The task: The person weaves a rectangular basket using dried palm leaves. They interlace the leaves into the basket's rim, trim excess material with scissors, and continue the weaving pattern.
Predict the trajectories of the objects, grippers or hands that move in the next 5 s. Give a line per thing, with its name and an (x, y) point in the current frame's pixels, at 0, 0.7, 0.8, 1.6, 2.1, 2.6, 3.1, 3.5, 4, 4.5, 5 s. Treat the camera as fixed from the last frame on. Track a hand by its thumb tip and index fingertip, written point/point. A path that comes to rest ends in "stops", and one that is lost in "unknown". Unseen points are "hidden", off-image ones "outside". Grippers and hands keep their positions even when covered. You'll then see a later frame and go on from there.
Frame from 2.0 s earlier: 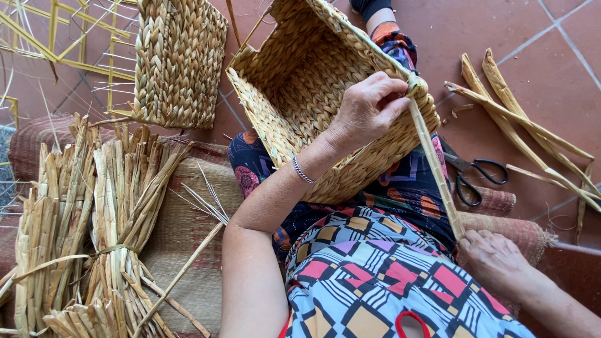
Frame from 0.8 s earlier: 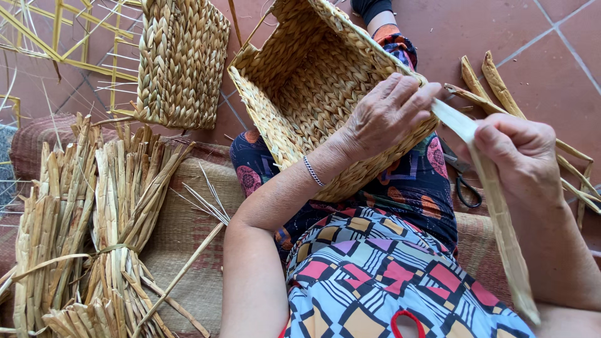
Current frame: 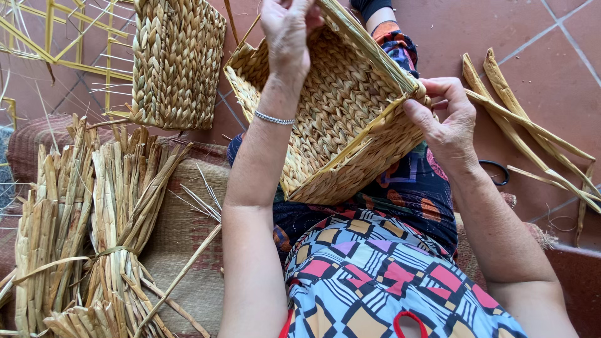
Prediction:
rectangular woven basket with unfinished rim: (327, 103) (329, 104) (327, 103) (329, 106) (327, 103) (331, 104) (331, 101) (328, 103) (340, 90) (348, 81) (347, 81)
long flat dried leaf strip: (343, 23) (325, 18) (341, 30) (378, 38) (410, 72) (426, 139) (413, 134) (421, 175) (447, 146) (420, 154) (418, 153)
left hand: outside (296, 9)/(312, 21) (347, 41)/(364, 55) (405, 90)/(405, 74) (401, 107)/(401, 76) (406, 109)/(408, 90) (396, 81)/(404, 77) (405, 115)/(404, 91) (409, 55)/(404, 66) (420, 68)/(415, 65) (421, 73)/(419, 56)
right hand: (407, 105)/(418, 89) (413, 100)/(425, 86) (412, 100)/(424, 87) (410, 105)/(419, 98) (418, 145)/(424, 143) (449, 200)/(452, 193) (420, 169)/(423, 173) (429, 227)/(437, 228) (453, 121)/(443, 125) (420, 133)/(426, 149) (423, 143)/(425, 146)

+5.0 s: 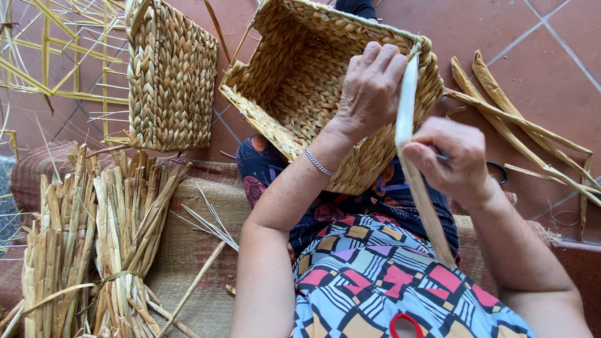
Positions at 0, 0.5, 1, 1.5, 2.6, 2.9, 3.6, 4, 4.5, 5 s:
long flat dried leaf strip: (408, 155) (328, 42) (319, 34) (344, 25) (360, 26) (354, 24) (363, 25) (362, 19) (354, 32) (355, 29)
left hand: (405, 76)/(402, 60) (341, 36)/(352, 33) (286, 29)/(272, 14) (339, 36)/(359, 49) (392, 70)/(394, 59) (390, 67)/(394, 54) (390, 63)/(392, 56) (385, 59)/(384, 54) (388, 69)/(390, 59) (386, 65)/(388, 51)
right hand: (410, 146)/(413, 148) (411, 63)/(422, 31) (404, 71)/(419, 35) (401, 72)/(418, 34) (398, 82)/(406, 71) (396, 84)/(403, 70) (398, 81)/(402, 70) (397, 84)/(408, 73) (396, 84)/(405, 76) (395, 86)/(403, 77)

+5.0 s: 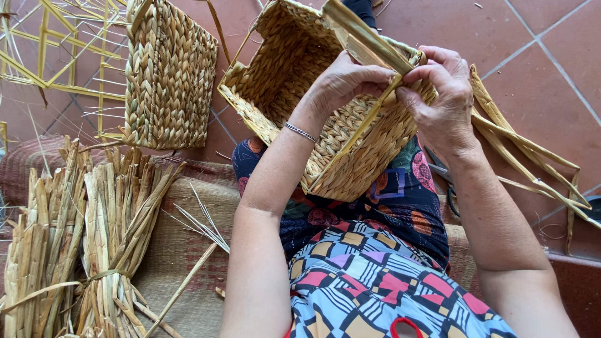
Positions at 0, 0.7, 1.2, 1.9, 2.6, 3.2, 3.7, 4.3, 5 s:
long flat dried leaf strip: (362, 38) (405, 86) (420, 156) (409, 163) (413, 153) (339, 56) (326, 48) (348, 49) (357, 45)
left hand: (391, 74)/(392, 60) (394, 81)/(395, 77) (389, 102)/(396, 76) (397, 93)/(387, 94) (402, 97)/(395, 82) (335, 47)/(338, 42) (310, 59)/(309, 35) (367, 72)/(367, 74) (389, 86)/(382, 80)
right hand: (399, 94)/(407, 85) (439, 141)/(437, 139) (445, 234)/(450, 229) (400, 144)/(405, 159) (420, 152)/(413, 162) (394, 81)/(413, 39) (397, 91)/(417, 36) (398, 96)/(426, 36) (389, 98)/(403, 91)

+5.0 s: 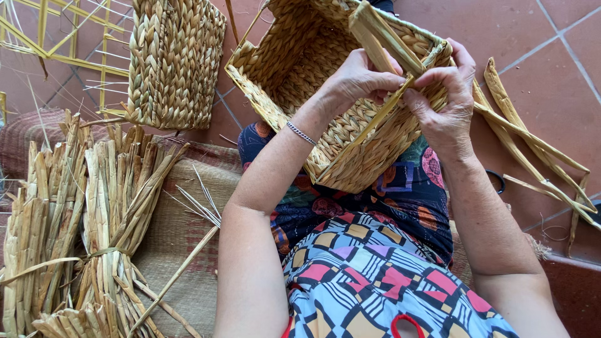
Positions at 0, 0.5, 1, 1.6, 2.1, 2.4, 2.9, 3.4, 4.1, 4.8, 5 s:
long flat dried leaf strip: (376, 36) (372, 37) (373, 38) (377, 42) (371, 43) (374, 39) (384, 38) (416, 151) (428, 172) (425, 163) (395, 168)
left hand: (405, 82)/(398, 75) (401, 87)/(397, 80) (400, 83)/(402, 69) (400, 87)/(404, 76) (395, 83)/(400, 80) (402, 82)/(404, 80) (403, 71)/(406, 84) (406, 92)/(408, 82) (399, 103)/(402, 85) (400, 104)/(399, 95) (406, 100)/(397, 97)
right hand: (404, 94)/(420, 88) (403, 96)/(417, 87) (405, 96)/(415, 93) (409, 102)/(420, 96) (406, 103)/(421, 95) (417, 98)/(422, 97) (415, 100)/(418, 104) (433, 222)/(434, 218) (414, 140)/(413, 147) (419, 151)/(418, 169) (403, 167)/(408, 175)

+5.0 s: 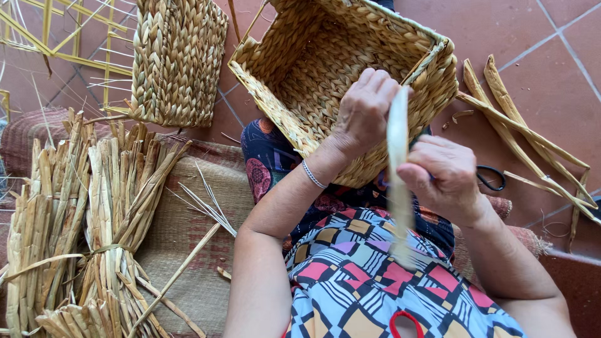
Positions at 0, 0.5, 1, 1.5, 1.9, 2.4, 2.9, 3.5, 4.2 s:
long flat dried leaf strip: (398, 164) (342, 78) (397, 111) (399, 128) (389, 160) (354, 80) (388, 132) (344, 90) (376, 129)
left hand: (410, 95)/(400, 91) (365, 107)/(366, 119) (386, 110)/(385, 83) (387, 117)/(390, 94) (402, 117)/(396, 95) (366, 111)/(344, 64) (378, 135)/(379, 101) (366, 117)/(348, 82) (365, 135)/(363, 111)
right hand: (406, 163)/(411, 171) (386, 122)/(381, 100) (396, 121)/(397, 133) (398, 126)/(403, 146) (381, 179)/(382, 177) (379, 122)/(372, 110) (374, 153)/(387, 154) (384, 123)/(374, 113) (366, 152)/(383, 150)

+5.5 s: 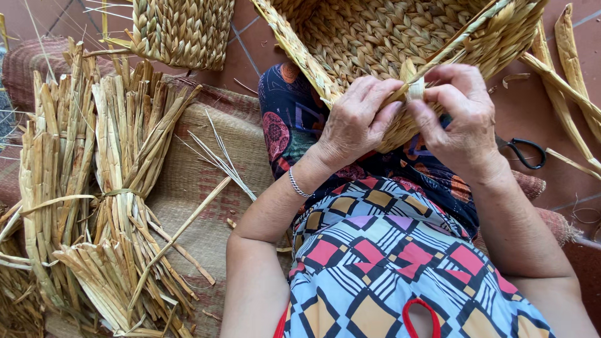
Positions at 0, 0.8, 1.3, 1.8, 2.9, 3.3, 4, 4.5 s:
long flat dried leaf strip: (413, 84) (370, 81) (447, 45) (414, 106) (387, 73) (386, 71) (390, 76) (392, 78)
left hand: (397, 104)/(398, 82) (397, 77)/(398, 69) (407, 74)/(395, 16) (397, 98)/(399, 73) (358, 69)/(366, 50) (362, 61)/(373, 53) (391, 92)/(390, 84) (396, 94)/(402, 71)
right hand: (413, 103)/(421, 98) (400, 130)/(397, 146) (429, 95)/(441, 55) (414, 123)/(433, 137) (401, 101)/(425, 82) (396, 102)/(423, 85) (397, 105)/(418, 92) (395, 105)/(403, 102)

